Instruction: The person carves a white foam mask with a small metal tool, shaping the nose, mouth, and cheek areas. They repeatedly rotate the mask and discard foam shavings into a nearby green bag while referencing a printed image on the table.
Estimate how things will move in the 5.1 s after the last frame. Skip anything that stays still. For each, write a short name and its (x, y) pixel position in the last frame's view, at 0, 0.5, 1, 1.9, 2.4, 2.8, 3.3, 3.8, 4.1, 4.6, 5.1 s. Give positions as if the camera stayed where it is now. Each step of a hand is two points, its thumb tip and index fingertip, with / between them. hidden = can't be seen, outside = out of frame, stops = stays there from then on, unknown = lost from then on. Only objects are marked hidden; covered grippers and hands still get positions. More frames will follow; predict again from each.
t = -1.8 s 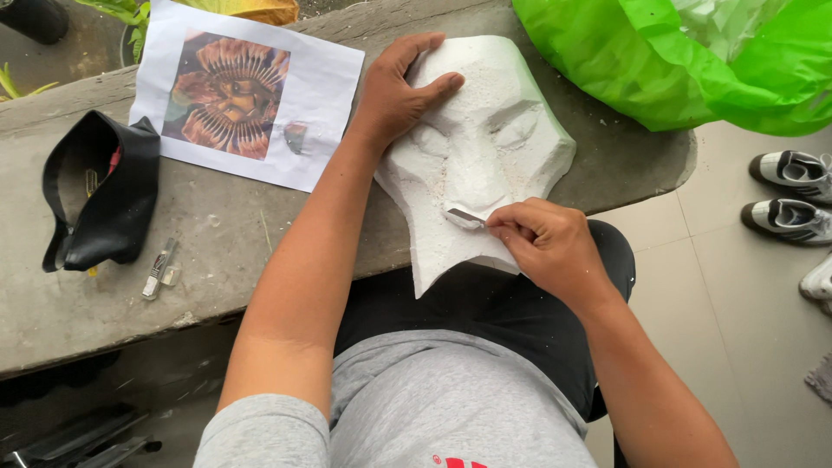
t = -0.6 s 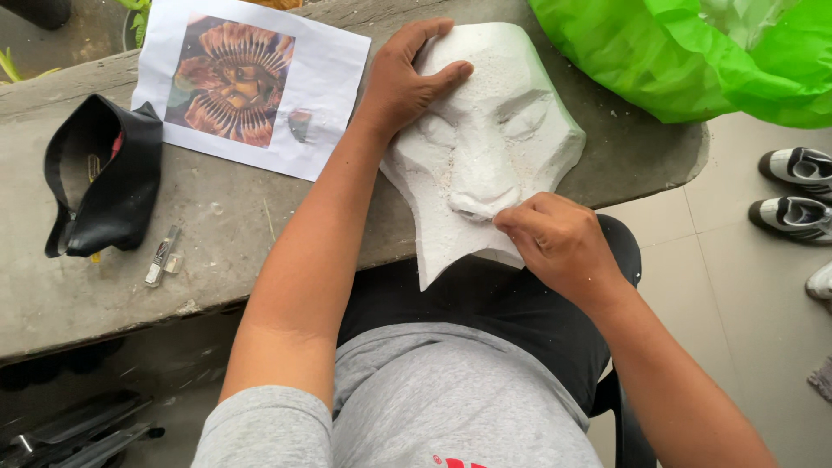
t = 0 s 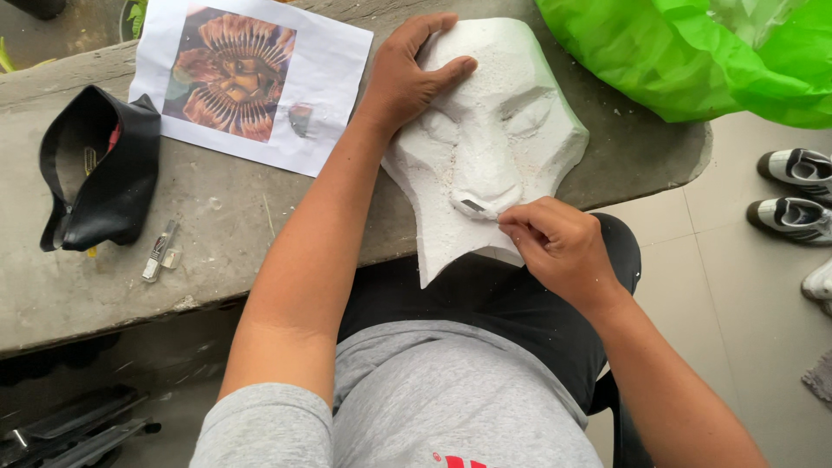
small metal blade: (482, 209) (485, 206) (478, 206) (476, 210) (470, 211) (476, 222) (526, 196) (531, 196) (552, 195) (561, 203) (572, 203)
left hand: (470, 61)/(456, 21) (470, 61)/(456, 20) (472, 60)/(458, 21) (470, 60)/(454, 25) (470, 63)/(454, 26) (468, 63)/(450, 28) (454, 57)/(449, 18) (535, 203)/(542, 180) (535, 186)/(535, 183) (534, 186)/(538, 187) (623, 27)/(635, 21)
right hand: (507, 225)/(503, 225) (508, 222)/(504, 220) (502, 220)/(499, 218) (507, 218)/(496, 226) (504, 216)/(492, 226) (497, 223)/(489, 229) (538, 214)/(536, 204) (555, 208)/(549, 206) (571, 205)/(564, 206) (579, 214)/(572, 216) (593, 217)/(591, 215)

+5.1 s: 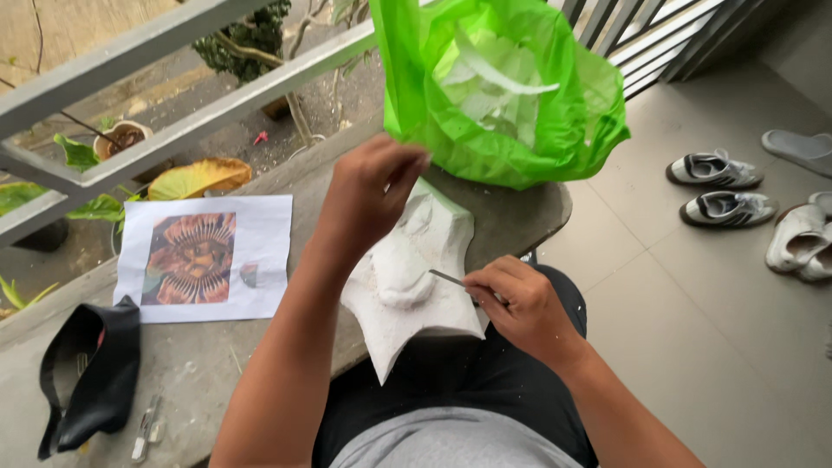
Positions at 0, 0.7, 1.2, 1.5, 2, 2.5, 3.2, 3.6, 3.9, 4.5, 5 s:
white foam mask: (406, 266) (406, 266) (406, 266) (406, 266) (391, 258) (384, 257) (352, 253) (385, 260) (390, 258) (400, 261) (400, 261)
small metal blade: (449, 278) (465, 282) (479, 264) (476, 248) (454, 208) (445, 190) (450, 214) (451, 233) (448, 242) (464, 248) (503, 242)
left hand: (422, 163)/(428, 157) (460, 47)/outside (398, 161)/(379, 195) (304, 262)/(301, 253) (321, 259)/(293, 243) (315, 258)/(280, 245) (300, 271)/(294, 248) (348, 288)/(306, 273) (356, 289)/(317, 284) (422, 227)/(417, 227) (492, 51)/(497, 26)
right hand: (468, 283)/(466, 282) (486, 295)/(481, 286) (498, 279)/(493, 275) (487, 264)/(483, 267) (468, 224)/(468, 219) (459, 206)/(453, 202) (468, 224)/(462, 225) (469, 240)/(463, 241) (469, 247)/(460, 248) (486, 249)/(479, 253) (525, 257)/(516, 252)

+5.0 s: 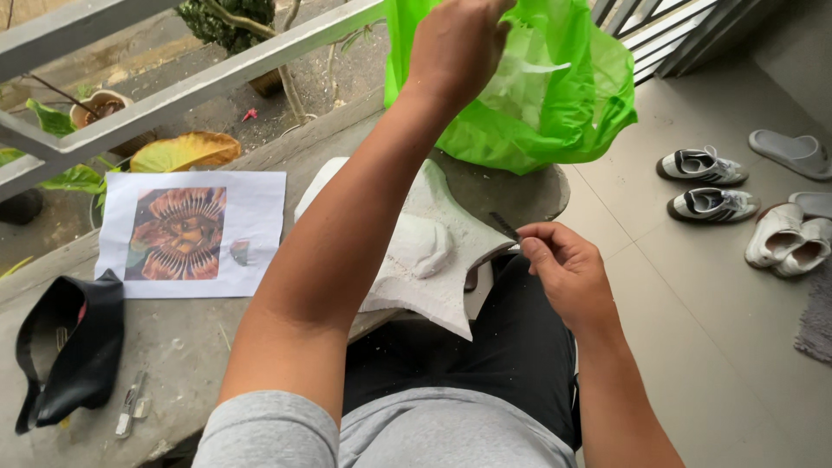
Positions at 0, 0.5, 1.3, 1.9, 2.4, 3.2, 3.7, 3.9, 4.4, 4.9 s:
white foam mask: (406, 244) (387, 238) (391, 259) (384, 271) (382, 269) stops
small metal blade: (504, 226) (477, 232) (495, 209) (447, 172) (451, 221) (479, 217) (484, 214) (478, 211) (450, 220) (460, 216)
left hand: (503, 29)/(510, 1) (336, 225)/(319, 212) (338, 231)/(296, 208) (313, 280)/(271, 263) (388, 271)/(377, 245) (327, 255)/(314, 236) (337, 275)/(317, 243) stops
right hand: (527, 242)/(517, 236) (488, 232)/(483, 230) (503, 224)/(499, 223) (461, 181)/(457, 180) (462, 241)/(459, 240) (484, 237)/(481, 228) (478, 232)/(478, 227) (476, 235)/(475, 229) (457, 243)/(455, 237) (463, 239)/(462, 234)

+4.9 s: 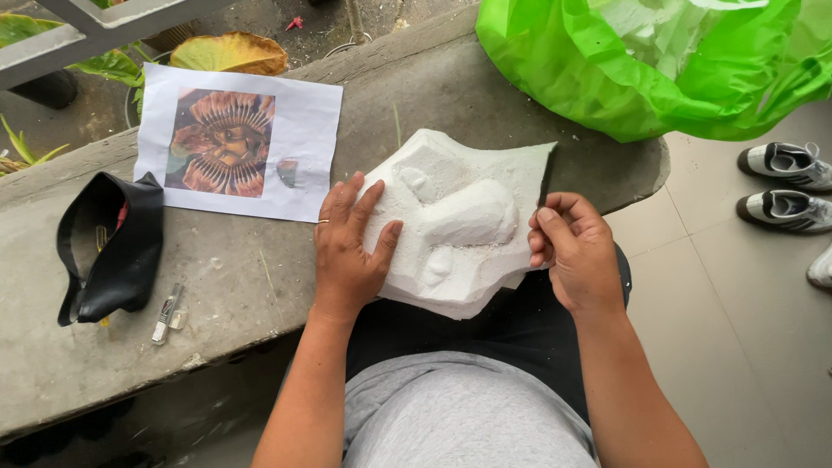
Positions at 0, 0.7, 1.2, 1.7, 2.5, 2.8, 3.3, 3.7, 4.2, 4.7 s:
small metal blade: (546, 181) (512, 191) (512, 191) (503, 197) (498, 202) (498, 203) (487, 214) (505, 206) (523, 217) (586, 219)
left hand: (398, 224)/(381, 185) (401, 223)/(382, 184) (401, 222)/(382, 184) (401, 223)/(382, 185) (400, 224)/(380, 186) (400, 223)/(380, 185) (401, 224)/(381, 187) (464, 202)/(459, 172) (514, 182)/(502, 182) outside
right hand: (543, 208)/(543, 202) (526, 210)/(523, 203) (524, 212)/(520, 203) (521, 217)/(517, 208) (518, 224)/(514, 215) (517, 224)/(513, 213) (505, 225)/(498, 215) (531, 216)/(526, 217) (557, 225)/(547, 220) (613, 246)/(605, 227)

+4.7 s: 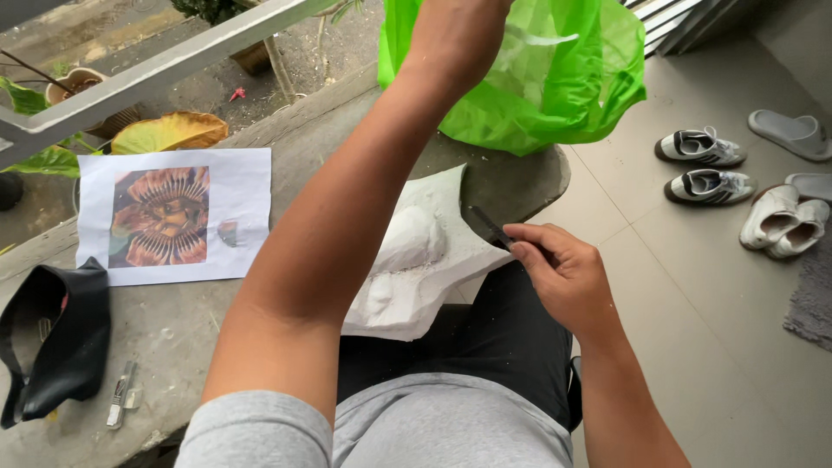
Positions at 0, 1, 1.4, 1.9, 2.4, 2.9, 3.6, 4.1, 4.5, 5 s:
white foam mask: (403, 250) (390, 249) (385, 237) (382, 243) (382, 243) (377, 239) (372, 235) stops
small metal blade: (490, 225) (466, 190) (456, 212) (461, 209) (484, 213) (433, 227) (412, 221) (419, 224) (437, 214) (444, 211)
left hand: (514, 23)/(487, 32) (298, 269)/(271, 255) (305, 216)/(294, 205) (353, 165)/(347, 164) (457, 26)/(488, 8) (349, 235)/(340, 213) (357, 231)/(345, 213) (358, 231)/(346, 213) (327, 226)/(289, 189) (367, 262)/(298, 204)
right hand: (517, 244)/(506, 229) (475, 209)/(476, 206) (467, 228)/(468, 223) (472, 230)/(473, 225) (493, 233)/(489, 232) (450, 242)/(439, 228) (434, 239)/(423, 227) (442, 235)/(432, 218) (455, 235)/(451, 221) (467, 220)/(459, 209)

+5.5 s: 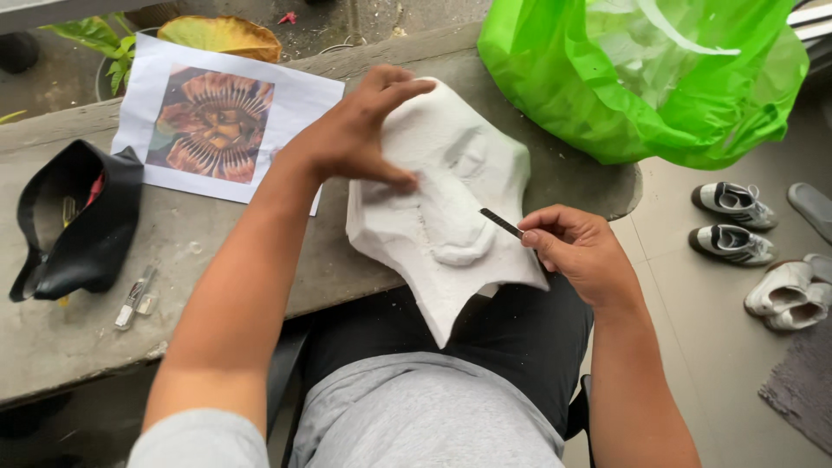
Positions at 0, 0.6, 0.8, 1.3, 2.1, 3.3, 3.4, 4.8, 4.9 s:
small metal blade: (502, 222) (467, 231) (464, 231) (462, 235) (448, 239) (458, 244) (453, 242) (467, 224) (454, 225)
left hand: (413, 187)/(432, 89) (422, 185)/(461, 102) (422, 185)/(461, 103) (422, 185)/(458, 103) (423, 186)/(457, 107) (455, 231)/(455, 214) (455, 247)/(450, 232) (410, 135)/(409, 124) (385, 177)/(383, 156)
right hand: (524, 237)/(521, 230) (491, 244)/(483, 239) (488, 242)/(480, 237) (488, 244)/(479, 241) (479, 248)/(468, 246) (477, 254)/(473, 247) (477, 250)/(472, 243) (489, 234)/(483, 225) (478, 235)/(474, 228)

